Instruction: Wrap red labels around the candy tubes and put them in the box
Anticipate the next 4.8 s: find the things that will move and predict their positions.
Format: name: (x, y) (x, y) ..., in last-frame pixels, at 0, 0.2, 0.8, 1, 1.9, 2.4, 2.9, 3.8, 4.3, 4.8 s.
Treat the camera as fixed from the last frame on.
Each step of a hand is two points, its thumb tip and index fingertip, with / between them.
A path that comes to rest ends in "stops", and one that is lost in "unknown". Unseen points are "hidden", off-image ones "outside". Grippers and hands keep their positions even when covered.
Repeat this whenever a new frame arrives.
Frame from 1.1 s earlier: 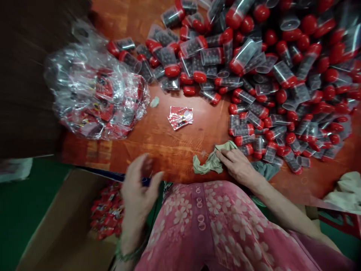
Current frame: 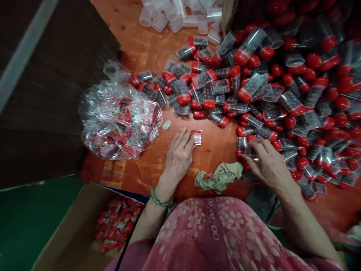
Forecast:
clear candy tube with red cap: (252, 151) (244, 145) (220, 148) (223, 146) (213, 163) (207, 164) (209, 152) (193, 148) (192, 147) (188, 146)
red printed label sleeve: (195, 137) (191, 136) (190, 136) (190, 144) (193, 166) (192, 167) (190, 152) (178, 139) (177, 139) (174, 138)
left hand: (195, 145)/(196, 138) (193, 146)/(196, 140) (191, 144)/(193, 146) (195, 150)/(193, 153) (201, 166)/(197, 167) (203, 171)/(200, 166) (192, 156)/(192, 140) (189, 149)/(191, 145) (188, 147)/(192, 142) (182, 146)/(195, 141)
right hand: (245, 154)/(245, 144) (241, 153)/(244, 140) (219, 155)/(219, 144) (221, 152)/(223, 142) (216, 165)/(209, 163) (209, 167)/(201, 165) (208, 156)/(205, 147) (198, 154)/(196, 147) (196, 154)/(193, 148) (191, 151)/(194, 145)

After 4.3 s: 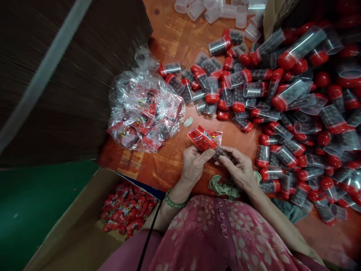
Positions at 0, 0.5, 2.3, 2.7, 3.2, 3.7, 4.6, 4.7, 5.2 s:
clear candy tube with red cap: (244, 122) (244, 122) (244, 122) (244, 122) (240, 121) (264, 143) (249, 151) (242, 155) (241, 152)
red printed label sleeve: (214, 137) (214, 137) (214, 137) (214, 137) (212, 136) (217, 150) (217, 166) (213, 165) (216, 162)
left hand: (215, 149)/(216, 144) (211, 149)/(219, 144) (162, 177)/(157, 161) (213, 146)/(220, 139) (218, 143)/(218, 145) (222, 152)/(220, 152) (226, 171)/(220, 167) (226, 171)/(219, 166) (222, 166)/(216, 164)
right hand: (220, 157)/(216, 150) (217, 155)/(218, 148) (222, 147)/(216, 143) (220, 148)/(218, 145) (242, 129)/(239, 121) (261, 150)/(275, 133) (248, 160)/(260, 142) (242, 161)/(252, 145) (241, 158)/(249, 143)

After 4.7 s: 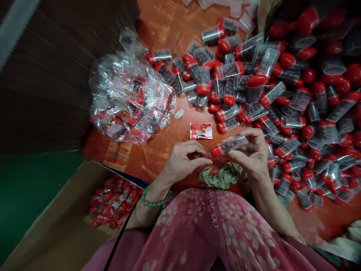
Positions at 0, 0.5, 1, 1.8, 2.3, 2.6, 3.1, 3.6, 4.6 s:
clear candy tube with red cap: (230, 146) (230, 144) (229, 147) (224, 149) (221, 150) (217, 148) (214, 149) (216, 147) (228, 162)
red printed label sleeve: (202, 156) (205, 155) (202, 155) (206, 164) (206, 163) (203, 157) (205, 156) (207, 159) (213, 175)
left hand: (214, 162)/(208, 158) (211, 157)/(206, 156) (212, 162)/(207, 157) (213, 160)/(209, 160) (214, 160)/(213, 157) (211, 156)/(212, 153) (214, 160)/(211, 146) (216, 157)/(214, 143) (226, 170)/(225, 173)
right hand: (229, 152)/(240, 136) (230, 150)/(238, 135) (226, 154)/(236, 138) (225, 150)/(229, 138) (221, 151)/(223, 139) (215, 153)/(214, 144) (214, 152)/(214, 141) (215, 151)/(217, 139) (227, 162)/(225, 148)

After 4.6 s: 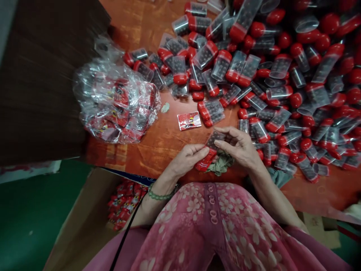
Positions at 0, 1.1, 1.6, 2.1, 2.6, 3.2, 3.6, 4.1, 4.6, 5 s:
clear candy tube with red cap: (215, 144) (257, 150) (254, 136) (248, 144) (230, 152) (224, 148) (214, 150) (185, 159) hidden hidden
red printed label sleeve: (205, 160) (241, 144) (243, 125) (241, 131) (220, 139) (221, 144) (213, 149) (187, 160) hidden hidden
left hand: (212, 150)/(216, 155) (247, 150)/(229, 123) (255, 136)/(248, 139) (256, 144)/(247, 144) (238, 155)/(230, 145) (234, 152)/(232, 143) (225, 157)/(226, 150) (196, 166)/(197, 159) (104, 190)/(60, 199) (194, 129)/(192, 114)
right hand: (214, 143)/(211, 131) (260, 153)/(255, 144) (257, 142)/(251, 140) (246, 153)/(245, 150) (226, 161)/(230, 155) (228, 164)/(228, 154) (218, 165)/(223, 157) (194, 175)/(200, 170) (217, 122)/(210, 114) (216, 115)/(208, 106)

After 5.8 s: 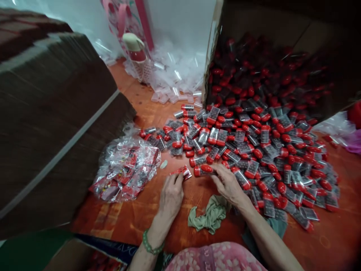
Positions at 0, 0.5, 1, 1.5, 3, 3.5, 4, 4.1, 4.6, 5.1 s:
clear candy tube with red cap: (209, 169) (212, 172) (214, 174) (200, 188) (196, 205) (199, 202) (186, 201) (186, 200) (186, 199) (184, 194)
red printed label sleeve: (182, 173) (182, 173) (182, 175) (185, 189) (189, 209) (189, 202) (174, 197) (176, 195) (171, 191) (172, 188)
left hand: (178, 180)/(184, 175) (186, 182)/(187, 181) (184, 180)/(183, 183) (190, 191)/(188, 192) (194, 209)/(194, 208) (193, 210)/(186, 190) (177, 203)/(184, 200) (178, 201)/(184, 198) (177, 196)/(182, 192) (180, 192)/(181, 190)
right hand: (212, 174)/(204, 167) (215, 177)/(207, 170) (214, 181)/(209, 175) (205, 192)/(197, 185) (197, 207)/(195, 208) (202, 208)/(198, 197) (186, 211)/(186, 194) (187, 208)/(186, 196) (186, 207)/(189, 198) (182, 204)/(185, 199)

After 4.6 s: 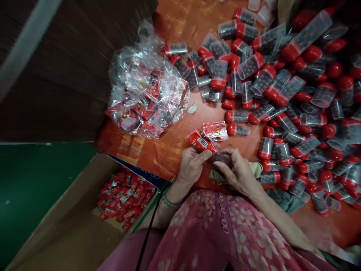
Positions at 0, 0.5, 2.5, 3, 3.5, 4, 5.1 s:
clear candy tube with red cap: (239, 130) (239, 130) (239, 130) (239, 130) (243, 129) (254, 138) (249, 138)
red printed label sleeve: (215, 131) (215, 131) (215, 131) (215, 131) (215, 129) (216, 136) (219, 138)
left hand: (212, 151)/(214, 147) (215, 147)/(213, 145) (124, 179)/(83, 177) (212, 142)/(221, 134) (216, 137)/(219, 136) (214, 138)/(211, 142) (219, 144)/(217, 144)
right hand: (216, 164)/(219, 155) (212, 159)/(215, 154) (225, 144)/(218, 137) (224, 143)/(220, 140) (244, 136)/(240, 125) (257, 137)/(248, 133) (252, 142)/(243, 134)

